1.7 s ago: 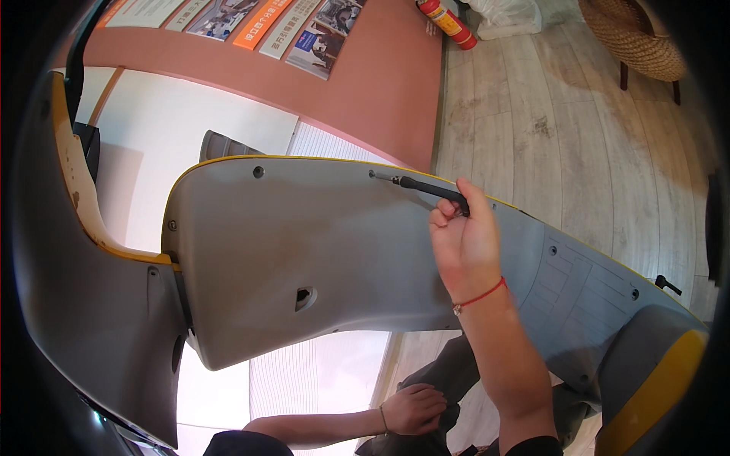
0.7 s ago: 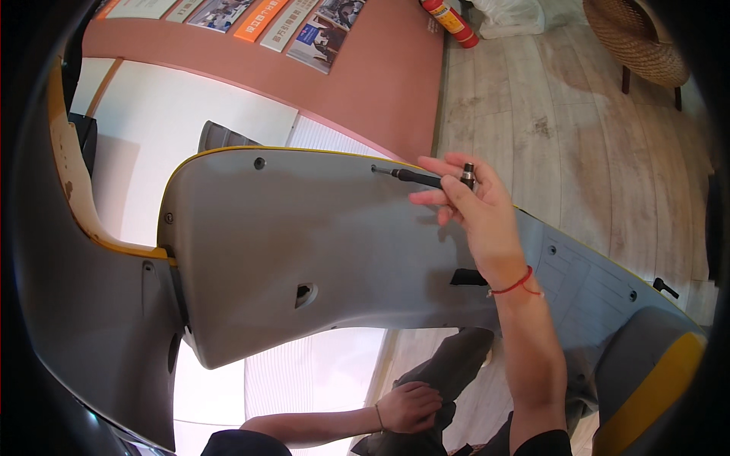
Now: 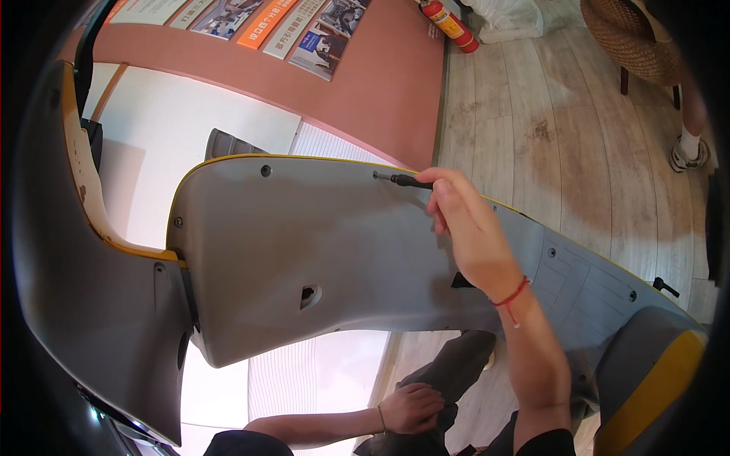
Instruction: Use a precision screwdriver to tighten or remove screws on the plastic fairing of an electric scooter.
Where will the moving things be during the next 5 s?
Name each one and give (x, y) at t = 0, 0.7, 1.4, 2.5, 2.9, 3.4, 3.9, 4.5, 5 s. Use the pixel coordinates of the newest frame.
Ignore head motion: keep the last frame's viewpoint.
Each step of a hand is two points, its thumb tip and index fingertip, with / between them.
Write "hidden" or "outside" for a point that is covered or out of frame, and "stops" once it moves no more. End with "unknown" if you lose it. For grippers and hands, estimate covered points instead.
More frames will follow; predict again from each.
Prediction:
right hand: (430, 204)/(421, 186) (447, 201)/(452, 192) (441, 207)/(439, 176) (454, 193)/(441, 179) (463, 193)/(458, 177) (456, 182)/(452, 168) (443, 203)/(430, 185) (449, 192)/(438, 165) (451, 204)/(448, 186)

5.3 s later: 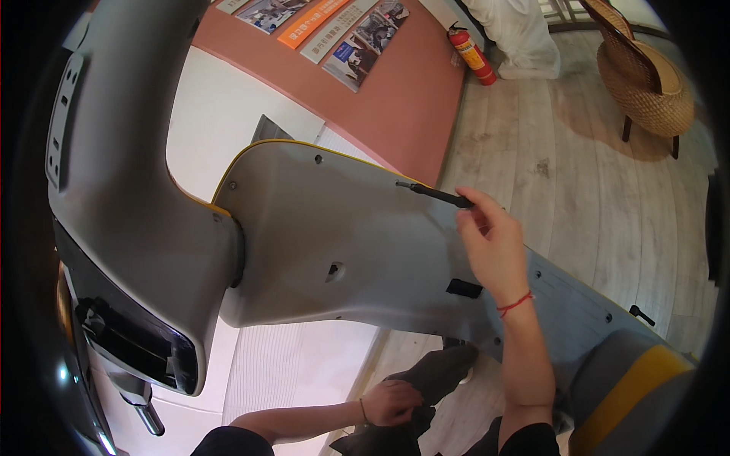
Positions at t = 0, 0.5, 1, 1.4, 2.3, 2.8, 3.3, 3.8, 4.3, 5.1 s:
black L-shaped screwdriver: (439, 195) (440, 196) (440, 192) (443, 195) (435, 192) (442, 195) (493, 431) (493, 431) (493, 431) (498, 420)
left hand: (409, 408)/(419, 402) (406, 407)/(415, 402) (405, 407)/(415, 402) (407, 406)/(418, 401) (418, 414)/(426, 408) (435, 418)/(436, 413) (429, 422)/(435, 416) (489, 388)/(482, 372) (463, 439)/(459, 430) (495, 422)/(497, 414)
right hand: (462, 210)/(461, 196) (463, 209)/(459, 192) (461, 206)/(458, 186) (472, 212)/(461, 187) (467, 211)/(460, 185) (478, 203)/(469, 184) (463, 226)/(455, 234) (538, 246)/(534, 250) (518, 295)/(515, 300) (505, 282)/(498, 280)

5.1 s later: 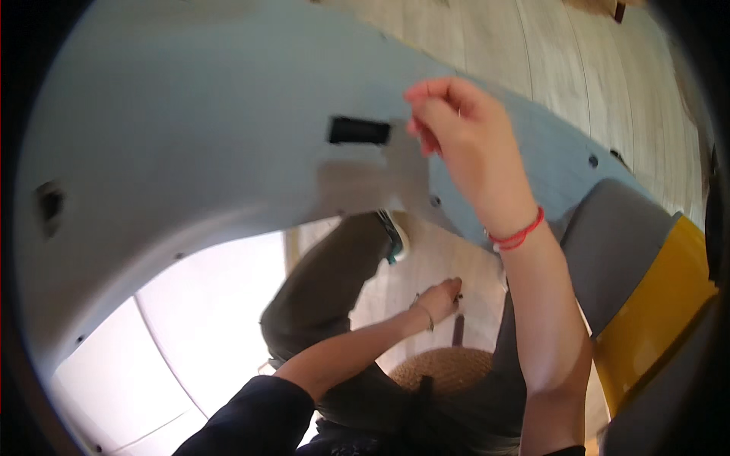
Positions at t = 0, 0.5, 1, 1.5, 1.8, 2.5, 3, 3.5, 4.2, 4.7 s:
black L-shaped screwdriver: (459, 296) (258, 102) (259, 5) outside outside outside outside outside outside outside
left hand: (456, 301)/(454, 290) (287, 150)/(245, 149) (333, 328)/(337, 307) (323, 338)/(336, 326) (317, 341)/(335, 328) (317, 341)/(336, 329) (322, 343)/(343, 328) stops
right hand: (424, 100)/(409, 103) (250, 137)/(311, 125) outside/(272, 2) outside outside outside outside outside outside outside

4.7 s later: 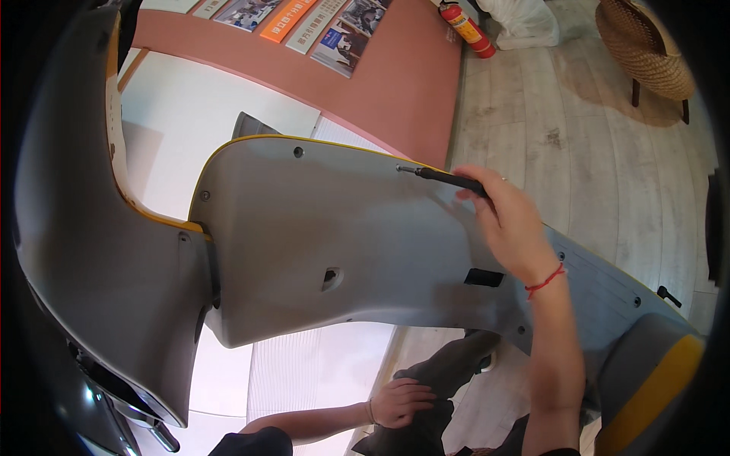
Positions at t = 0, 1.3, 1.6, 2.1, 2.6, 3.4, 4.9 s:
left hand: (411, 407)/(431, 403) (408, 409)/(428, 405) (408, 410)/(426, 407) (413, 413)/(429, 409) (413, 415)/(430, 410) (439, 363)/(449, 354) (426, 169)/(423, 168)
right hand: (475, 196)/(463, 170) (477, 190)/(466, 177) (480, 187)/(470, 164) (460, 192)/(463, 167) (464, 195)/(452, 177) (467, 203)/(445, 181) (474, 192)/(461, 184)

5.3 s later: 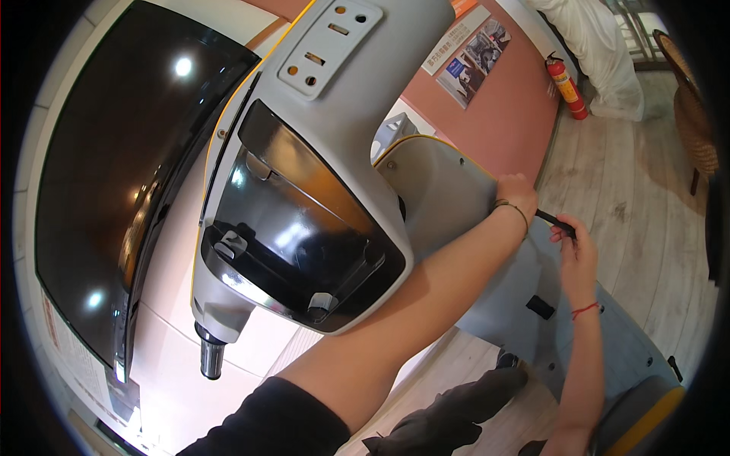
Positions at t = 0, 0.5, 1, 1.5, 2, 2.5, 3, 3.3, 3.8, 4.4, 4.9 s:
black L-shaped screwdriver: (549, 218) (567, 216) (617, 215) (593, 264) (593, 272) (592, 274) (591, 272) (588, 282) (590, 271) stops
left hand: (522, 201)/(519, 199) (536, 208)/(537, 201) (560, 367)/(561, 362) (462, 396)/(466, 395) (464, 406)/(471, 402) (465, 398)/(471, 396) stops
right hand: (564, 234)/(557, 218) (580, 222)/(578, 216) (647, 214)/(640, 214) (611, 262)/(603, 267) (612, 274)/(604, 276) (608, 279)/(602, 278) (606, 279)/(599, 283) (593, 300)/(589, 304) (603, 282)/(602, 270) (614, 275)/(612, 271) (605, 280)/(603, 266)

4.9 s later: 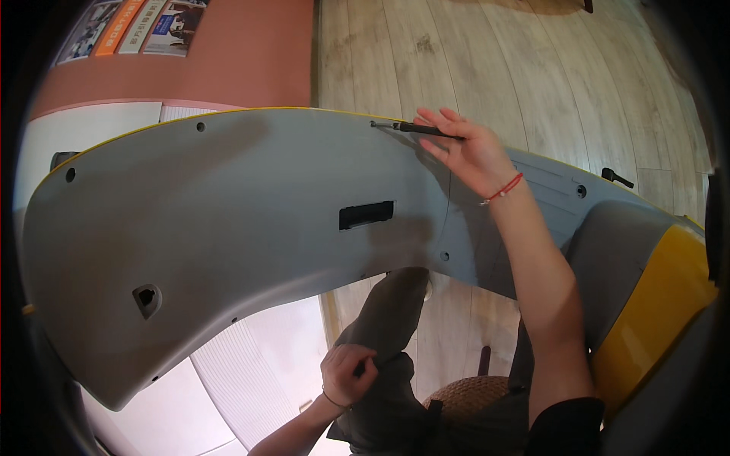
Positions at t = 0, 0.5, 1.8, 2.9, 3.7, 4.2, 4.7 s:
right hand: (446, 125)/(434, 108) (439, 142)/(441, 135) (451, 110)/(443, 113) (454, 114)/(443, 92) (460, 131)/(444, 114) (456, 126)/(449, 111) (461, 117)/(455, 122)

